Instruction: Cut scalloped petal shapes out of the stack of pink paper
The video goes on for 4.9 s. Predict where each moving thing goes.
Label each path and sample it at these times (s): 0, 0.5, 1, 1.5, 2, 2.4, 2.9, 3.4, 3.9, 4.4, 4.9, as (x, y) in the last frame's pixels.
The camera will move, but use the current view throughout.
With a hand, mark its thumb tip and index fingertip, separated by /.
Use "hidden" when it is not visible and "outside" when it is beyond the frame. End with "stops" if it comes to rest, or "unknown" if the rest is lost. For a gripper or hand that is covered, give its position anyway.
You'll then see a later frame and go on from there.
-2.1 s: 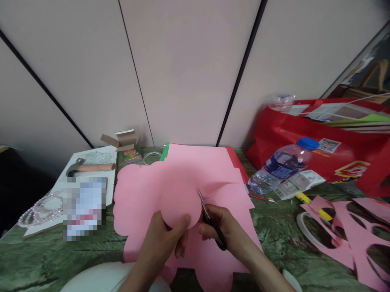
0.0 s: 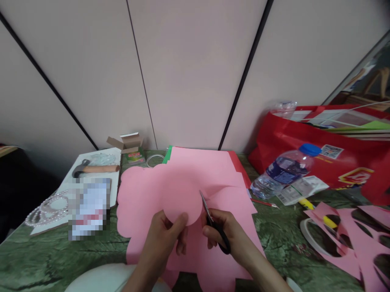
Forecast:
left hand: (191, 212)/(184, 241) (190, 210)/(184, 231) (188, 210)/(181, 229) (192, 211)/(184, 243) (192, 217)/(184, 248) (192, 218)/(182, 246) (190, 216)/(181, 248) (190, 214)/(179, 247) (190, 210)/(180, 243) (189, 214)/(181, 245) (190, 215)/(182, 246)
right hand: (198, 228)/(206, 232) (199, 228)/(206, 232) (198, 229)/(206, 233) (195, 234)/(202, 236) (195, 237)/(204, 231) (195, 236)/(202, 231) (195, 234)/(202, 232) (196, 232)/(203, 232) (196, 229)/(204, 234) (195, 232)/(201, 230) (197, 229)/(202, 228)

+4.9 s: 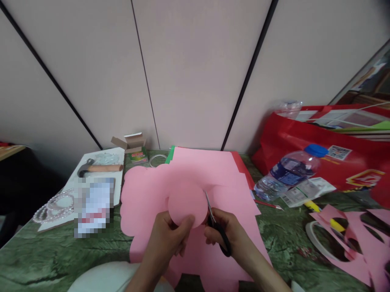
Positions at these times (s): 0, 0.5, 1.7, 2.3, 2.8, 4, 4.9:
black-handled scissors: (214, 224) (215, 224) (213, 225) (213, 225) (212, 227) (213, 227) (226, 216)
pink paper circle: (188, 205) (188, 205) (187, 209) (187, 211) (185, 210) (185, 211) (192, 218)
left hand: (193, 215)/(186, 245) (193, 215)/(184, 244) (193, 209)/(195, 230) (191, 211)/(188, 233) (190, 210)/(185, 234) (190, 211)/(186, 235) (196, 214)/(190, 231)
right hand: (201, 229)/(205, 228) (201, 228)/(206, 230) (199, 235)/(207, 231) (200, 238)/(205, 231) (198, 242)/(205, 232) (198, 232)/(205, 233) (208, 215)/(214, 209)

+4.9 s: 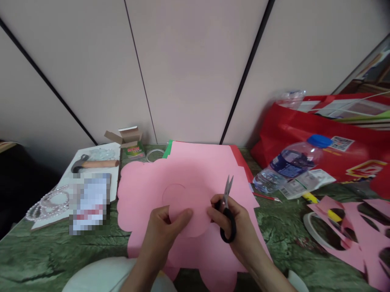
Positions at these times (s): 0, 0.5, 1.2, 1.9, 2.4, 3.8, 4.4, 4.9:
black-handled scissors: (225, 210) (224, 214) (211, 224) (212, 227) (222, 213) (216, 229) stops
pink paper circle: (190, 213) (189, 212) (183, 215) (181, 216) (192, 226) hidden hidden hidden
plastic water bottle with blue label: (291, 164) (291, 164) (291, 164) (291, 164) (291, 164) (291, 164) (273, 210) outside
blue bottle cap: (319, 141) (319, 141) (319, 141) (319, 141) (319, 141) (319, 141) (298, 160) hidden
left hand: (193, 209)/(188, 226) (191, 207)/(185, 227) (184, 205)/(173, 226) (183, 207)/(168, 226) (196, 216)/(180, 231) (176, 202)/(180, 190) (181, 204)/(183, 192) (146, 228)/(159, 184)
right hand: (206, 209)/(212, 204) (202, 215)/(209, 211) (197, 243)/(203, 229) (196, 246)/(206, 233) (202, 214)/(206, 212) (222, 200)/(216, 196) unknown

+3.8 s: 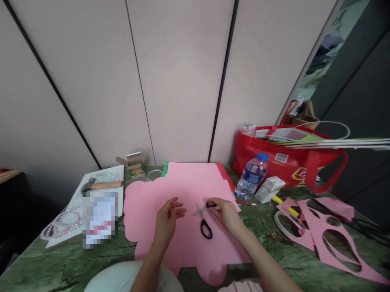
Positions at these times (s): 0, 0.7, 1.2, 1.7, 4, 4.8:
plastic water bottle with blue label: (252, 177) (233, 200) (204, 236) (196, 283) hidden (194, 212)
blue bottle cap: (263, 157) (237, 167) (199, 183) (172, 254) hidden (161, 198)
left hand: (177, 206)/(179, 199) (181, 208)/(182, 199) (164, 208)/(169, 186) (169, 236)/(181, 221) unknown

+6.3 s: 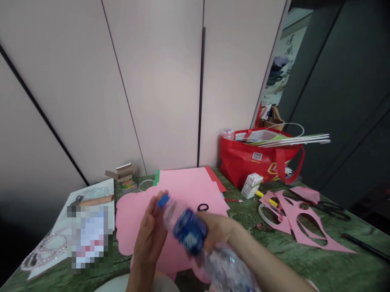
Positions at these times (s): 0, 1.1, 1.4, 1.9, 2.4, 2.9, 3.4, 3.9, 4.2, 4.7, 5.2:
black-handled scissors: (200, 209) (200, 209) (200, 209) (196, 221) (201, 217) (207, 207) (220, 192) (219, 199) (214, 196) (228, 182) (229, 181)
pink paper sheet with cut-out edge: (174, 247) (174, 247) (174, 247) (174, 247) (174, 247) (174, 247) (200, 207) (195, 199) (193, 193) (197, 181) (194, 177)
left hand: (150, 216)/(153, 201) (172, 213)/(172, 208) (171, 215)/(171, 209) (173, 223)/(174, 214) (179, 236)/(177, 219) (181, 238)/(178, 225) (179, 211)/(178, 215) (167, 204)/(165, 204) (165, 203)/(160, 199) (156, 203)/(151, 204) (161, 205)/(155, 204)

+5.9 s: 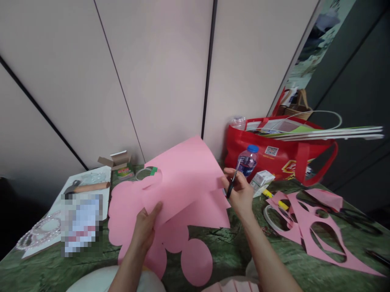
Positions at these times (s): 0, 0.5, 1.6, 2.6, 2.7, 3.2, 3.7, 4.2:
black-handled scissors: (232, 183) (209, 194) (203, 203) outside outside outside (192, 279) (209, 217)
pink paper sheet with cut-out edge: (183, 176) (179, 187) (175, 187) (145, 205) (142, 211) (134, 231) (164, 200) (171, 191)
left hand: (164, 203)/(160, 203) (171, 200)/(170, 197) (182, 193)/(182, 189) (160, 202)/(157, 202) (159, 205)/(155, 204) (149, 217)/(142, 213) (188, 197)/(184, 192) (183, 198)/(182, 195)
right hand: (223, 178)/(225, 172) (198, 194)/(201, 185) (192, 198)/(197, 199) outside outside outside outside (198, 214)/(203, 215)

